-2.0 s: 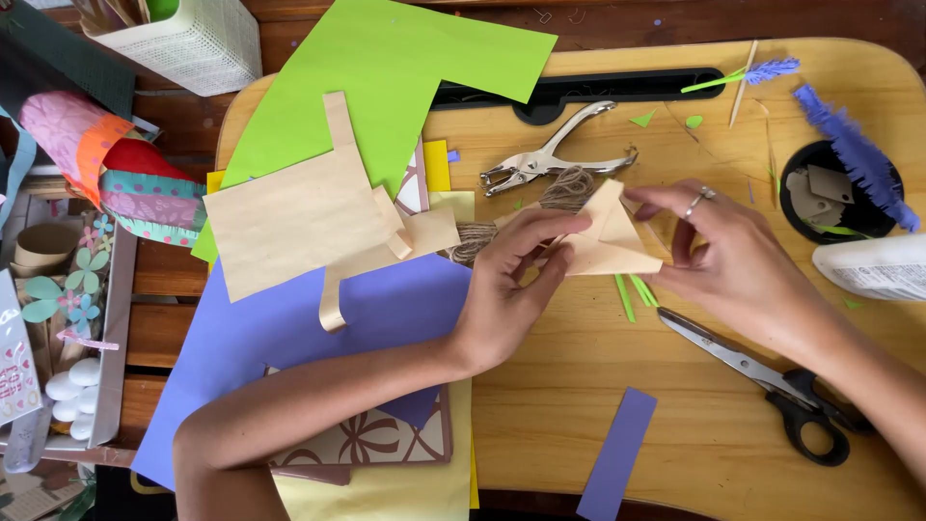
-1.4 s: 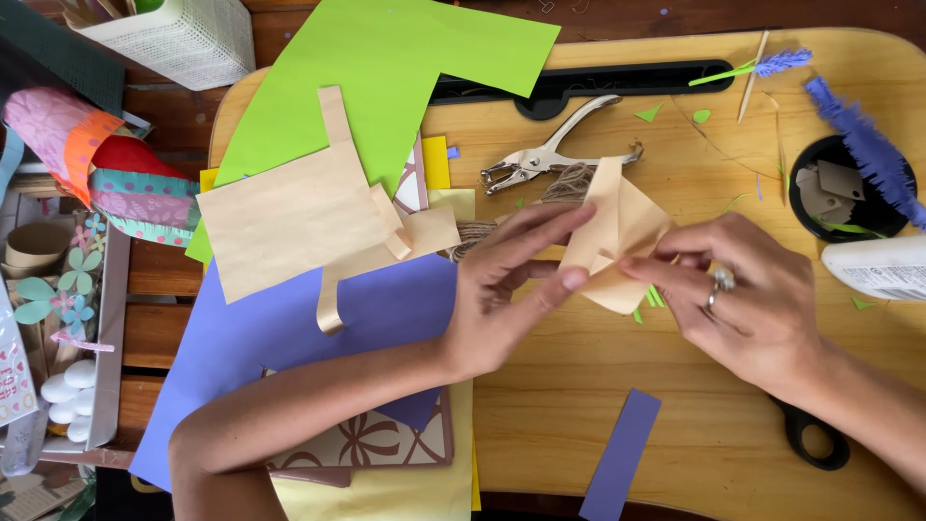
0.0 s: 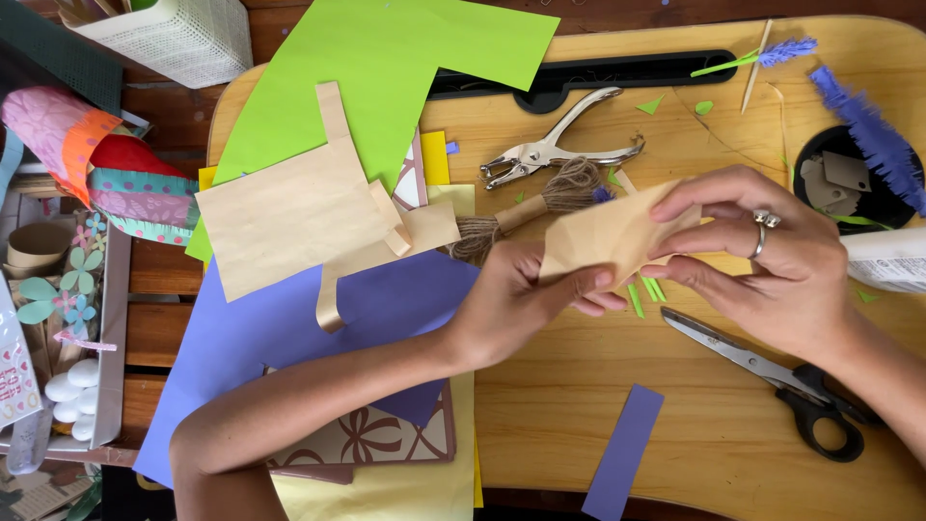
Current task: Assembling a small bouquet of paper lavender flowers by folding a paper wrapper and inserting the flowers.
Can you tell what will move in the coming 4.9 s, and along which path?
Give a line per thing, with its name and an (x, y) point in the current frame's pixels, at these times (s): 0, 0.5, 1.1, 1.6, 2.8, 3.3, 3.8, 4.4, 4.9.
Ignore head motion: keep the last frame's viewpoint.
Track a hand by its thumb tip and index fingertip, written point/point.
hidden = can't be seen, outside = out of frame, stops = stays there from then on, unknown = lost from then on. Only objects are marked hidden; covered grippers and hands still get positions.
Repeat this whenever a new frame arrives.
small beige paper wrapper: (615, 236) (589, 221) (669, 196) (636, 237) (644, 256) (601, 297) (605, 269) (609, 248) (631, 264)
black-handled scissors: (778, 376) (762, 364) (797, 420) stops
left hand: (609, 276)/(623, 288) (595, 259)/(609, 261) (645, 279)/(654, 279) (609, 255)/(609, 251) (606, 260)/(604, 268) (577, 264)/(563, 284) (608, 271)/(572, 279) (615, 281)/(599, 210) (623, 305)/(633, 267)
right hand: (648, 268)/(662, 247) (630, 335)/(745, 138) (684, 238)/(686, 225) (651, 268)/(662, 248) (630, 282)/(656, 261) (632, 304)/(629, 316) (613, 339)/(657, 256) (616, 308)/(619, 284) (638, 286)/(637, 278)

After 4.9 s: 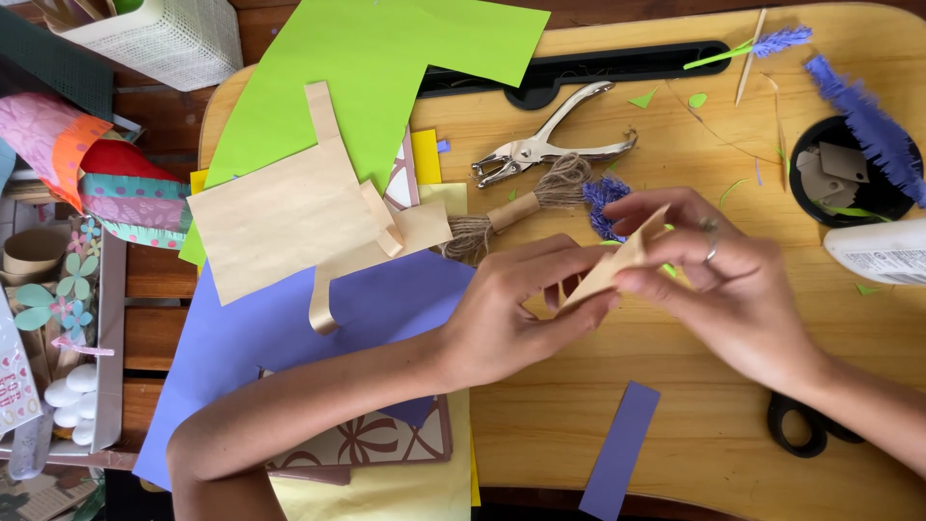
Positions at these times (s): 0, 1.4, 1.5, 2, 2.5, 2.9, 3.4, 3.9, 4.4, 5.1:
small beige paper wrapper: (619, 260) (616, 261) (605, 262) (618, 230) (622, 233) (594, 212) (603, 321) (570, 338) stops
left hand: (611, 302)/(621, 263) (604, 285)/(598, 202) (587, 255)/(594, 205) (563, 223)/(524, 227) (569, 229)/(561, 170) (557, 217)/(531, 189) (481, 304)/(489, 277) (519, 374)/(539, 359) (555, 362)/(548, 359) (537, 344)/(567, 329)
right hand: (627, 283)/(626, 275) (613, 291)/(605, 228) (607, 293)/(591, 226) (654, 236)/(668, 163) (658, 224)/(669, 157) (698, 199)/(693, 132) (651, 310)/(656, 237) (610, 332)/(597, 286) (657, 356)/(644, 310) (615, 370)/(609, 335)

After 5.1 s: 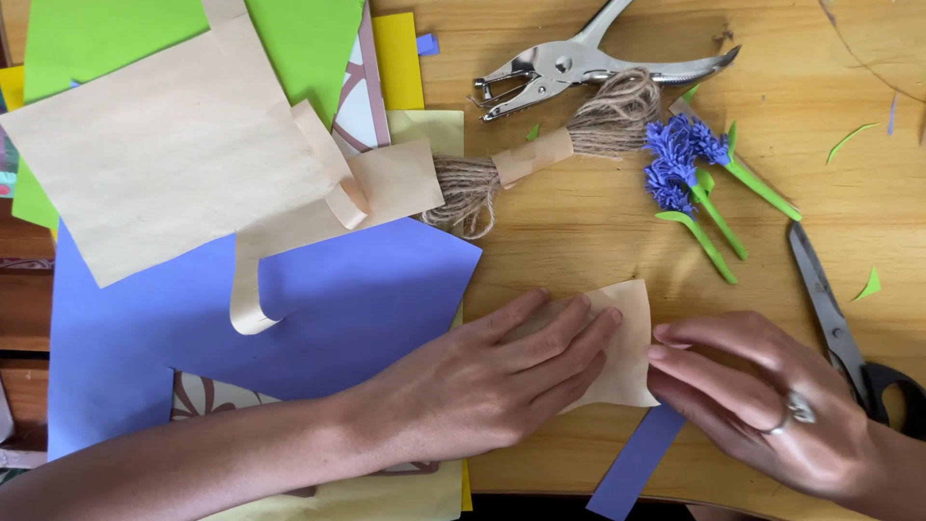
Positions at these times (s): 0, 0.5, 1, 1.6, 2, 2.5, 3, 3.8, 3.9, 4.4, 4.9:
small beige paper wrapper: (611, 347) (596, 348) (580, 346) (586, 350) (580, 350) (570, 351) (579, 343) (572, 342) (572, 342) (573, 341) (570, 328)
left hand: (562, 365)/(603, 343) (568, 362)/(594, 335) (543, 358)/(587, 349) (544, 352)/(581, 336) (545, 359)/(561, 352) (534, 376)/(511, 371) (539, 335)/(538, 344) (511, 420)/(559, 378) (508, 415)/(559, 380) (493, 401)/(559, 387) (563, 409)/(553, 390)
right hand: (654, 386)/(660, 353) (646, 415)/(627, 348) (667, 431)/(599, 380) (655, 437)/(582, 387) (636, 460)/(580, 391) (638, 467)/(583, 392) (639, 447)/(593, 399) (629, 446)/(579, 396) (639, 441)/(584, 403) (650, 436)/(603, 374) (587, 396)/(582, 363)

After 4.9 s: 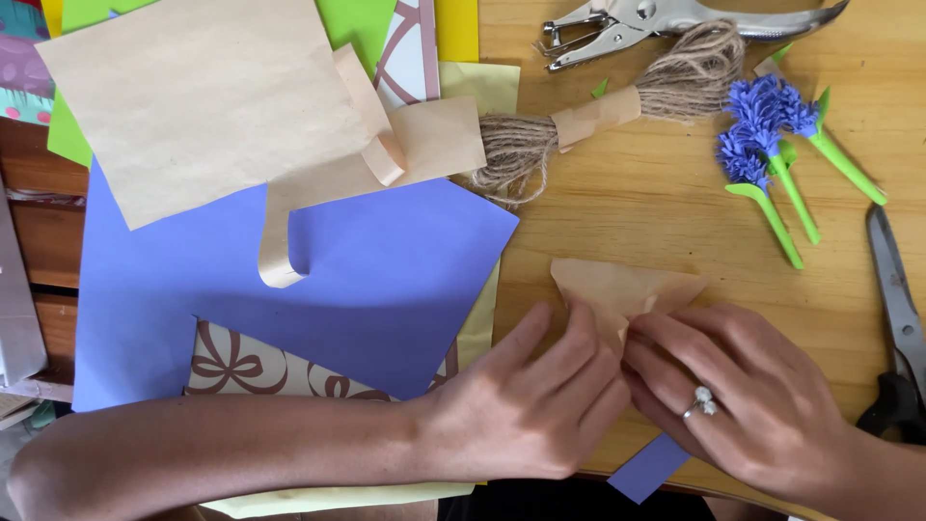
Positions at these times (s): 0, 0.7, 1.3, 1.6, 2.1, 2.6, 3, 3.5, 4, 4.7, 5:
small beige paper wrapper: (622, 300) (648, 299) (628, 310) (637, 313) (657, 325) (648, 306) (649, 312) (649, 310) (647, 313) (652, 307) (663, 302)
left hand: (615, 381)/(600, 363) (615, 385)/(635, 341) (563, 368)/(618, 338) (561, 361)/(610, 338) (563, 377)/(630, 358) (572, 378)/(633, 355) (574, 387)/(625, 361) (570, 389)/(627, 355) (558, 388)/(629, 346) (622, 364)/(631, 337) (653, 364)/(638, 346)
right hand: (634, 372)/(630, 339) (634, 391)/(644, 318) (627, 388)/(619, 320) (634, 384)/(652, 361) (715, 391)/(681, 372) (708, 410)/(646, 358) (671, 413)/(653, 363) (698, 425)/(625, 380) (716, 439)/(654, 359) (664, 412)/(652, 373) (639, 402)/(673, 357)

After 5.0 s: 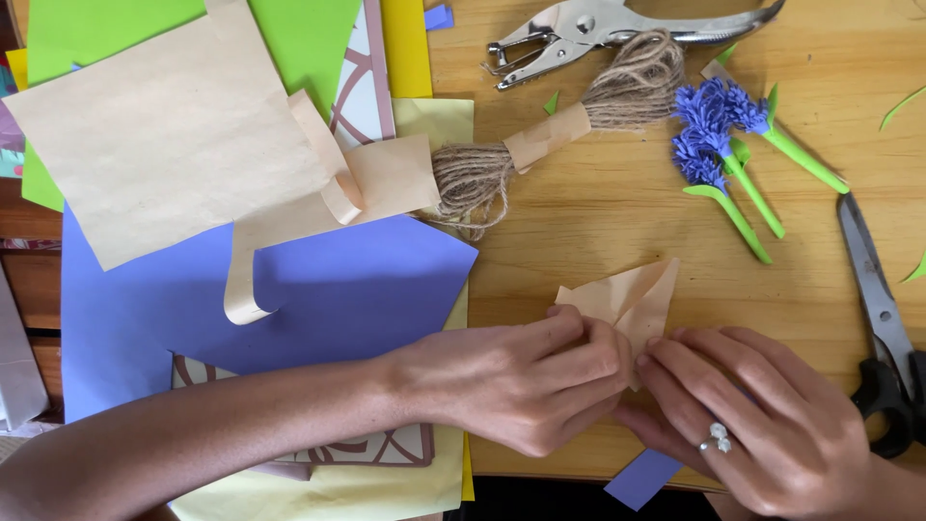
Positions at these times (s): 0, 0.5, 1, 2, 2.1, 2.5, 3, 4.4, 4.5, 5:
small beige paper wrapper: (629, 307) (640, 306) (633, 301) (620, 298) (622, 297) (622, 299) (631, 284) (686, 263) (684, 263) (549, 208)
purple paper strip: (645, 475) (645, 475) (645, 475) (645, 475) (645, 475) (645, 475) (684, 445) (683, 457) stops
left hand: (617, 372)/(606, 353) (621, 343)/(582, 360) (613, 319)/(585, 348) (577, 310)/(561, 313) (575, 311)/(564, 306) (600, 364)/(612, 341) (572, 352)/(600, 317) (695, 320)/(711, 291) (676, 304)/(704, 290) (552, 250)/(583, 246)
right hand: (615, 408)/(645, 360) (637, 375)/(653, 365) (638, 353)/(658, 356) (630, 345)/(642, 341) (637, 345)/(642, 341) (631, 360)/(634, 351) (764, 215)/(789, 159) (707, 291)/(696, 258) (703, 288)/(692, 275) (782, 211)/(790, 187)

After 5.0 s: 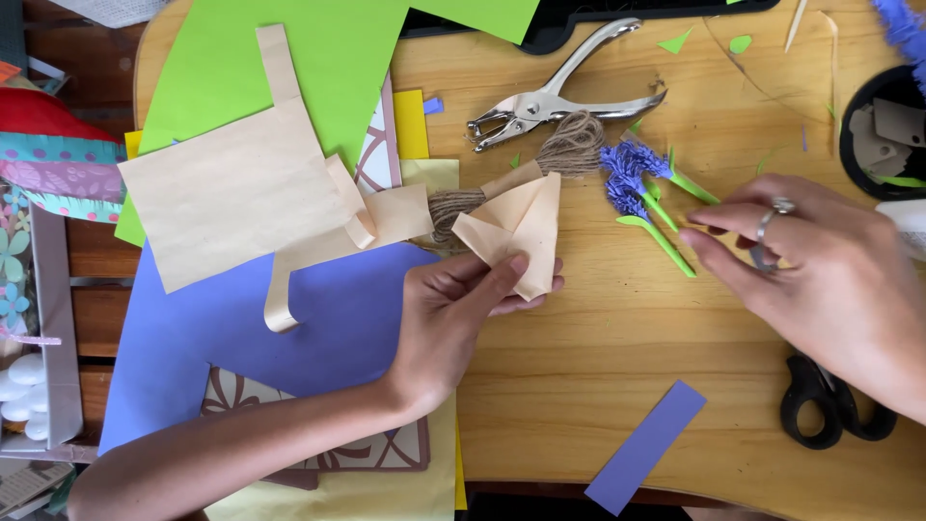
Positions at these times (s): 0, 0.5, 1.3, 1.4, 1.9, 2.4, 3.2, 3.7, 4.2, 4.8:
small beige paper wrapper: (517, 234) (594, 220) (628, 214) (625, 208) (623, 212) (609, 192) (607, 198) (612, 198) (577, 160) (597, 171)
paper lavender flower: (639, 185) (647, 200) (617, 191) (609, 190) (606, 181) (591, 168) (596, 173) (592, 159) (546, 127) (565, 139)
paper lavender flower: (681, 178) (681, 178) (681, 178) (681, 178) (681, 178) (698, 205) (619, 173) (613, 159) (570, 126) (590, 140)
paper lavender flower: (645, 227) (645, 227) (645, 227) (645, 227) (645, 227) (645, 227) (645, 227) (645, 227) (663, 248) (571, 199)
left hand: (519, 263)/(545, 264) (605, 257)/(627, 247) (622, 258)/(647, 248) (615, 251)/(639, 226) (609, 237)/(630, 220) (597, 222)/(595, 245) (601, 238)/(619, 216) (611, 244)/(623, 223) (586, 208)/(590, 210) (592, 226)/(603, 200)
right hand: (690, 236)/(693, 219) (645, 288)/(646, 245) (630, 253)/(644, 251) (629, 262)/(627, 243) (737, 224)/(751, 196) (698, 276)/(696, 268) (617, 221)/(630, 207) (638, 238)/(626, 210) (685, 272)/(691, 266) (588, 217)/(608, 223)

